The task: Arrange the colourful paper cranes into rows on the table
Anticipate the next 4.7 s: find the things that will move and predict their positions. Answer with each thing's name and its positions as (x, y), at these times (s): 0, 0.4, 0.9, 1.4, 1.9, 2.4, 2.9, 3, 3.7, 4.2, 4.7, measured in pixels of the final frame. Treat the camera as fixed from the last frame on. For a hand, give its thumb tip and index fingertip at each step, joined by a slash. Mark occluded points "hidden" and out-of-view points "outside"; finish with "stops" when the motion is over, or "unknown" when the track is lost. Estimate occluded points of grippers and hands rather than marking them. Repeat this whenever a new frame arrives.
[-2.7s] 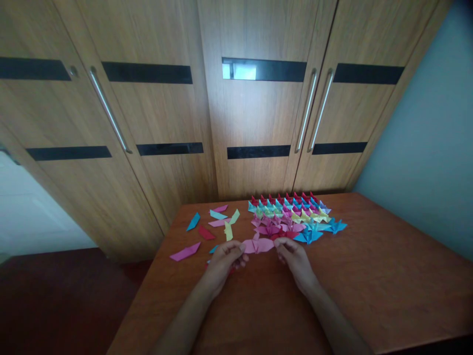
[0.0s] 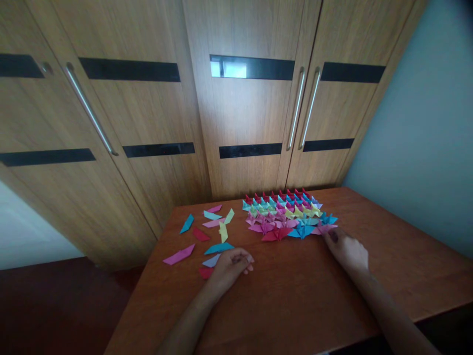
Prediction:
red folded paper: (206, 273) (212, 274) (219, 274) (219, 267) (212, 272) (253, 260) (266, 264) (265, 261) (277, 258) (276, 247) (277, 247)
left hand: (254, 258)/(253, 264) (237, 249)/(239, 253) (211, 274)/(214, 271) (213, 273)/(214, 267) (210, 278)/(215, 271) (246, 264)/(248, 265) (264, 264)/(264, 265) (261, 263)/(261, 263) (290, 291)/(289, 266) (293, 280)/(286, 257) (285, 279)/(283, 256)
right hand: (326, 233)/(329, 236) (283, 249)/(285, 257) (268, 263)/(269, 273) (267, 265)/(269, 273) (268, 265)/(268, 272) (268, 266)/(265, 265) (272, 256)/(269, 262) (273, 255)/(269, 262) (289, 252)/(287, 251) (300, 255)/(297, 256) (300, 256)/(296, 256)

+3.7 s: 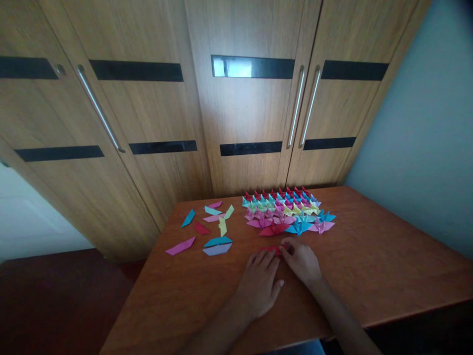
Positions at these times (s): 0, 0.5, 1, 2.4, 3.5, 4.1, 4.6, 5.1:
red folded paper: (273, 251) (272, 242) stops
lavender folded paper: (217, 249) (217, 249) (217, 249) (221, 254) (258, 261) (261, 260) (291, 263) (291, 255)
left hand: (283, 282)/(283, 259) (287, 273)/(282, 251) (280, 271)/(278, 250) (216, 261)/(219, 254) (257, 266)/(256, 266) (255, 261)/(254, 260) (278, 262)/(279, 262) (316, 300)/(310, 272)
right hand: (285, 247)/(283, 246) (295, 250)/(293, 251) (295, 250)/(292, 251) (295, 252)/(291, 251) (258, 261)/(258, 268) (272, 256)/(270, 264) (311, 251)/(309, 253) (310, 252)/(307, 254)

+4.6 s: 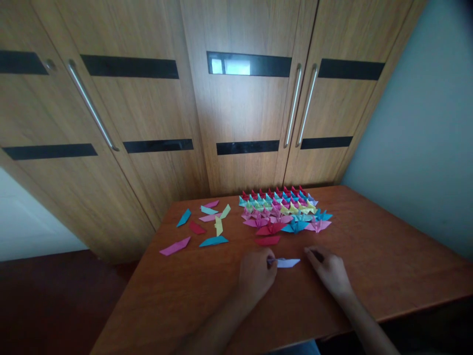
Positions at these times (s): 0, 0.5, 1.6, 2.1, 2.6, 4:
lavender folded paper: (286, 262) (286, 255) (293, 240) stops
blue folded paper: (214, 241) (214, 241) (219, 239) (219, 244) (227, 248) (322, 237)
left hand: (273, 262)/(274, 261) (311, 300)/(305, 272) (221, 242)/(224, 235) (213, 248)/(218, 245) (219, 253)/(227, 250) (245, 263)/(245, 269)
right hand: (307, 250)/(305, 253) (306, 251)/(303, 254) (295, 257)/(292, 259) (273, 262)/(270, 268) (273, 262)/(270, 268) (323, 235)/(325, 238)

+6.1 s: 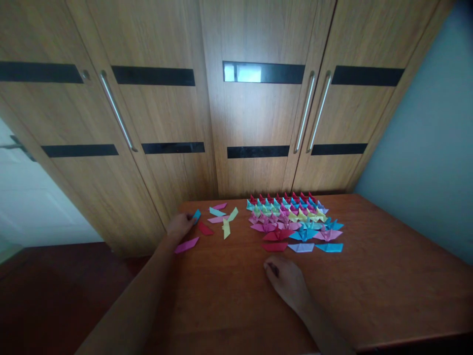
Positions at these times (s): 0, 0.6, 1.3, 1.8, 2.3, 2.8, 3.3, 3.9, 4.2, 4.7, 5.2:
blue folded paper: (196, 216) (206, 214) (262, 264) (268, 261) (359, 250) (356, 248) stops
magenta folded paper: (187, 246) (187, 246) (187, 246) (187, 246) (187, 246) (187, 246) (187, 246) (187, 245) (187, 245) (189, 245) (236, 252)
left hand: (198, 216)/(194, 221) (203, 219)/(203, 216) (264, 270)/(261, 272) (261, 266)/(259, 267) (259, 264)/(256, 267) (258, 264)/(256, 268) (258, 266)/(256, 269) (197, 245)/(200, 241) (179, 247)/(178, 245) (182, 252)/(181, 252) (227, 253)/(228, 255)
right hand: (270, 265)/(266, 270) (269, 265)/(266, 270) (265, 269)/(263, 275) (277, 259)/(272, 265) (365, 248)/(374, 264) (360, 246)/(371, 251) (363, 242)/(371, 250) (276, 261)/(278, 268) (277, 263)/(279, 271) (277, 263)/(278, 269) (275, 262)/(275, 269)

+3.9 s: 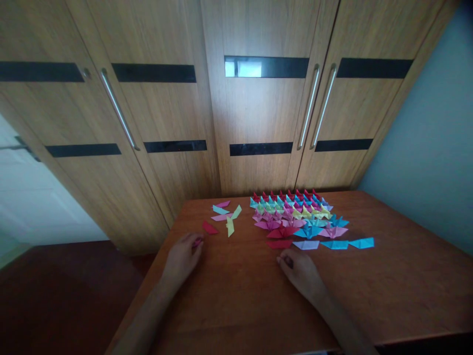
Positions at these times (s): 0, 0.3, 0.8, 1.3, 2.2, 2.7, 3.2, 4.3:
magenta folded paper: (191, 242) (191, 243) (194, 243) (241, 249) (277, 263) (283, 266) (281, 260) (297, 252)
left hand: (202, 243)/(204, 239) (184, 245)/(182, 243) (186, 249)/(186, 250) (232, 251)/(232, 252) (273, 264)/(275, 273) (274, 269)/(274, 274) (296, 298)/(297, 276) (283, 270)/(291, 255)
right hand: (281, 258)/(283, 265) (282, 260)/(284, 268) (282, 260)/(283, 267) (280, 260)/(280, 266) (281, 259)/(278, 271) (310, 259)/(307, 262) (313, 260)/(311, 265) (314, 260)/(310, 263)

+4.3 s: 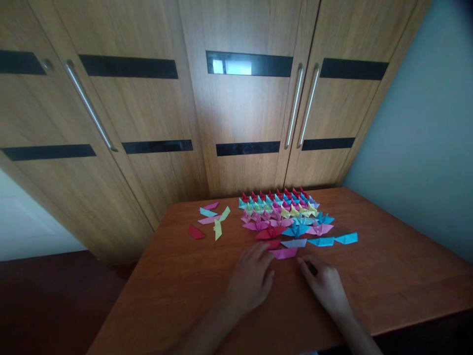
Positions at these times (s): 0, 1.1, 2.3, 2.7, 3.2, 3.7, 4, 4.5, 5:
red folded paper: (197, 232) (194, 238) (197, 240) (195, 238) (248, 251) (259, 266) (263, 270) (314, 257) (309, 252)
left hand: (270, 273)/(278, 257) (192, 241)/(195, 234) (194, 242)/(198, 232) (197, 239)/(197, 229) (249, 253)/(244, 251) (260, 272)/(254, 270) (258, 270)/(258, 275) (229, 251)/(231, 254) (229, 257)/(233, 255)
right hand: (301, 261)/(297, 263) (266, 273)/(264, 279) (266, 273)/(264, 278) (266, 272)/(264, 278) (264, 272)/(260, 272) (266, 268)/(265, 270) (270, 266)/(272, 274) (321, 253)/(323, 263) (316, 251)/(324, 263)

